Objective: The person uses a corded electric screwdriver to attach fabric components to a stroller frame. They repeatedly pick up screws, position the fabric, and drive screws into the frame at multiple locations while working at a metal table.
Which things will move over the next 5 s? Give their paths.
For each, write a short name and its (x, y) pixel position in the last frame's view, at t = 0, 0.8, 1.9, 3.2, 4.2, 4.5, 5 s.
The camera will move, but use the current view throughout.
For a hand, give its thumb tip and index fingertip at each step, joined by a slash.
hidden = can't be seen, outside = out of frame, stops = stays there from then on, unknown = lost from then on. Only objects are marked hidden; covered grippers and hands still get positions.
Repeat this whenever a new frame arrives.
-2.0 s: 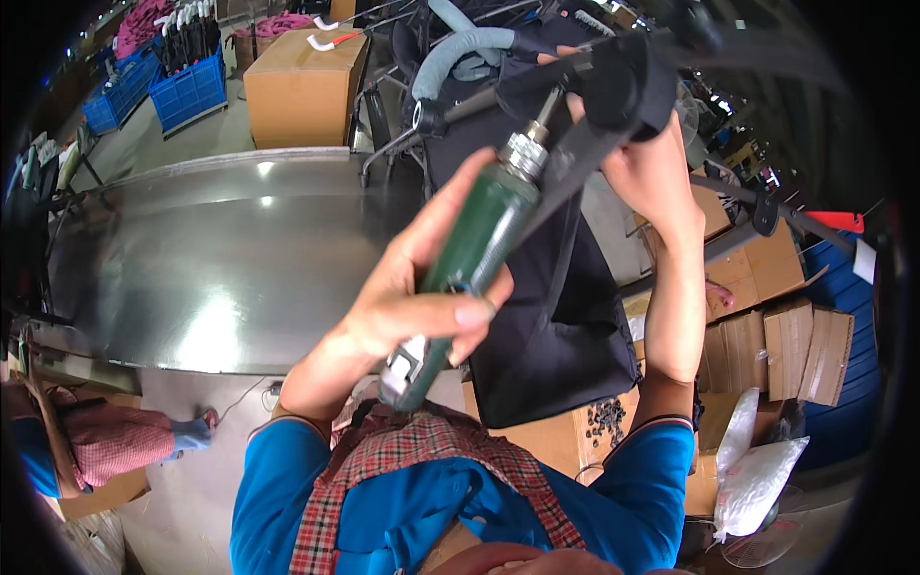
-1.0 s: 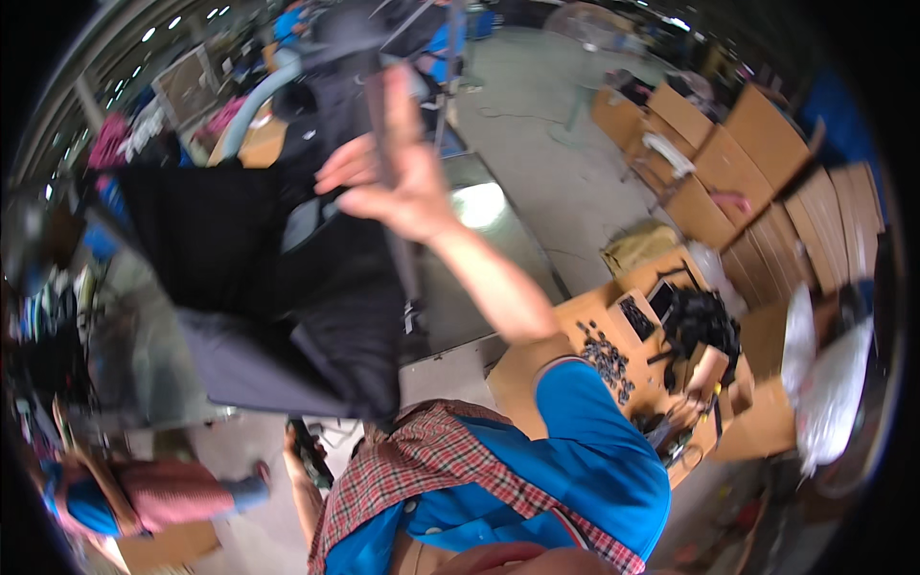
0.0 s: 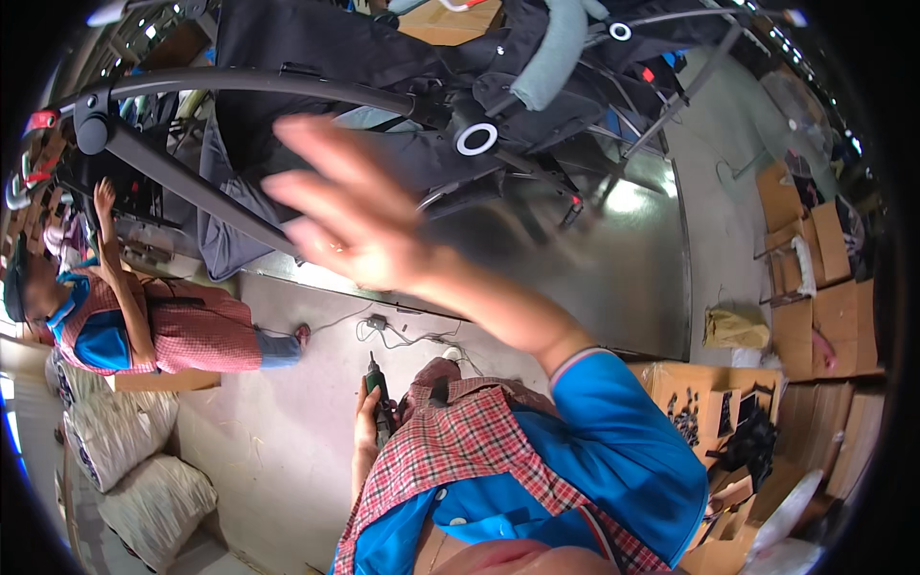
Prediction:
green corded electric screwdriver: (378, 401) (378, 342) (469, 411) (481, 416) (479, 393) (477, 365) (507, 323)
black stroller with gray bumper bar: (388, 122) (278, 102) hidden hidden (172, 128) stops
left hand: (375, 390)/(364, 377) (384, 353)/(376, 331) (490, 412)/(484, 397) (492, 422)/(491, 402) (497, 401)/(503, 376) (497, 371)/(506, 344) (526, 327)/(534, 303)
right hand: (299, 222)/(287, 183) (251, 139)/(256, 107) (499, 411)/(501, 412) (525, 388)/(529, 383) (477, 491)/(473, 482) (494, 437)/(494, 428) (502, 386)/(503, 383)

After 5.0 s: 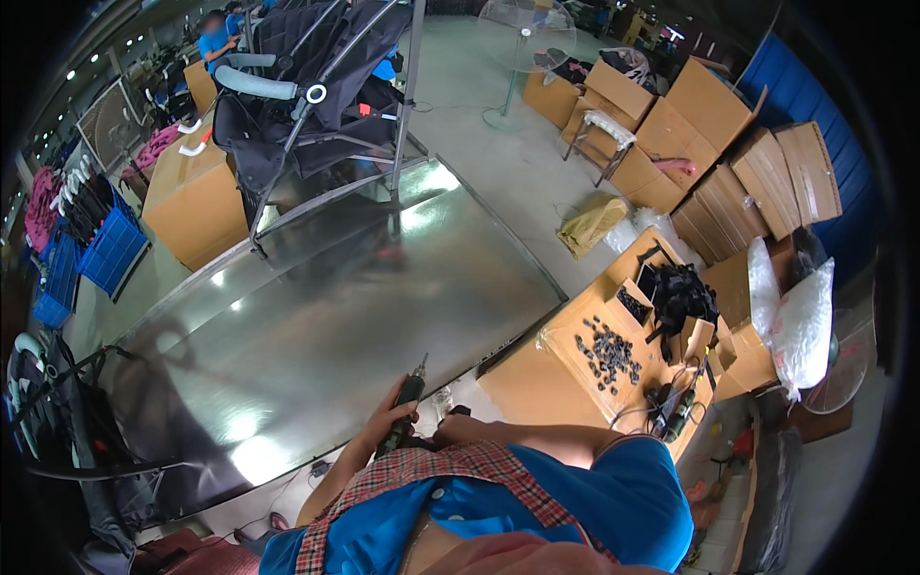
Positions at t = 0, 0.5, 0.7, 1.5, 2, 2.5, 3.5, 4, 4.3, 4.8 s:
green corded electric screwdriver: (401, 411) (401, 364) (391, 365) (354, 360) (280, 336) (303, 342) (297, 414) (292, 431) (294, 397) (317, 456)
black stroller with gray bumper bar: (309, 108) (309, 108) (309, 108) (299, 113) (283, 171) (287, 193) (353, 263) (369, 262) (368, 269) (409, 277)
left hand: (415, 405)/(408, 377) (408, 352)/(391, 339) (398, 355)/(382, 342) (346, 337)/(333, 335) (263, 284)/(259, 280) (276, 299)/(274, 295) (283, 352)/(296, 364) (302, 375)/(308, 376) (289, 331)/(303, 342) (307, 309)/(315, 325)
right hand: (444, 450)/(442, 447) (453, 401)/(452, 397) (432, 348)/(424, 355) (361, 113)/(376, 132) (415, 93)/(428, 87) (258, 315)/(262, 276) (459, 207)/(445, 222) (466, 227)/(459, 234) (465, 221)/(458, 232) (472, 223)/(462, 223)

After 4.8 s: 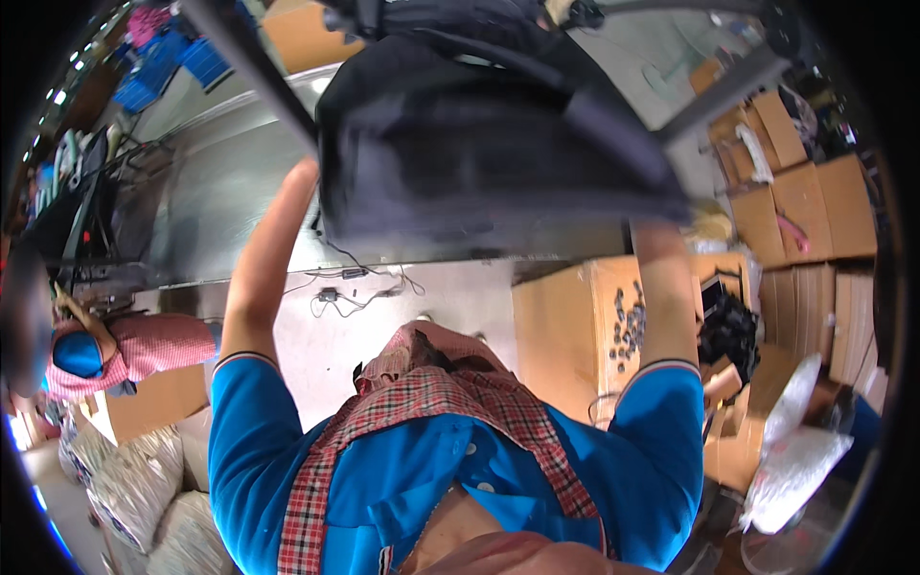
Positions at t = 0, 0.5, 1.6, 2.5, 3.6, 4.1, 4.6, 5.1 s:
green corded electric screwdriver: (313, 262) (312, 315) (316, 337) (296, 305) (260, 270) (231, 255) (226, 236) (213, 202)
black stroller with gray bumper bar: (482, 122) (473, 136) (473, 136) (473, 136) (473, 136) (239, 98) (208, 106) (192, 120)
small black clip with screw: hidden hidden (405, 205) (417, 206) (316, 155) (256, 124) (242, 88) (210, 15)
left hand: (372, 118)/(374, 140) (325, 254)/(341, 255) (319, 411)/(338, 264) (281, 367)/(338, 247) (232, 341)/(273, 202) (213, 328)/(238, 184) (213, 307)/(236, 163) (209, 280)/(233, 105)
right hand: (574, 118)/(565, 117) (652, 288)/(649, 284) (414, 190)/(406, 199) (419, 192)/(421, 196) (542, 148)/(577, 121) outside (249, 10)/outside outside

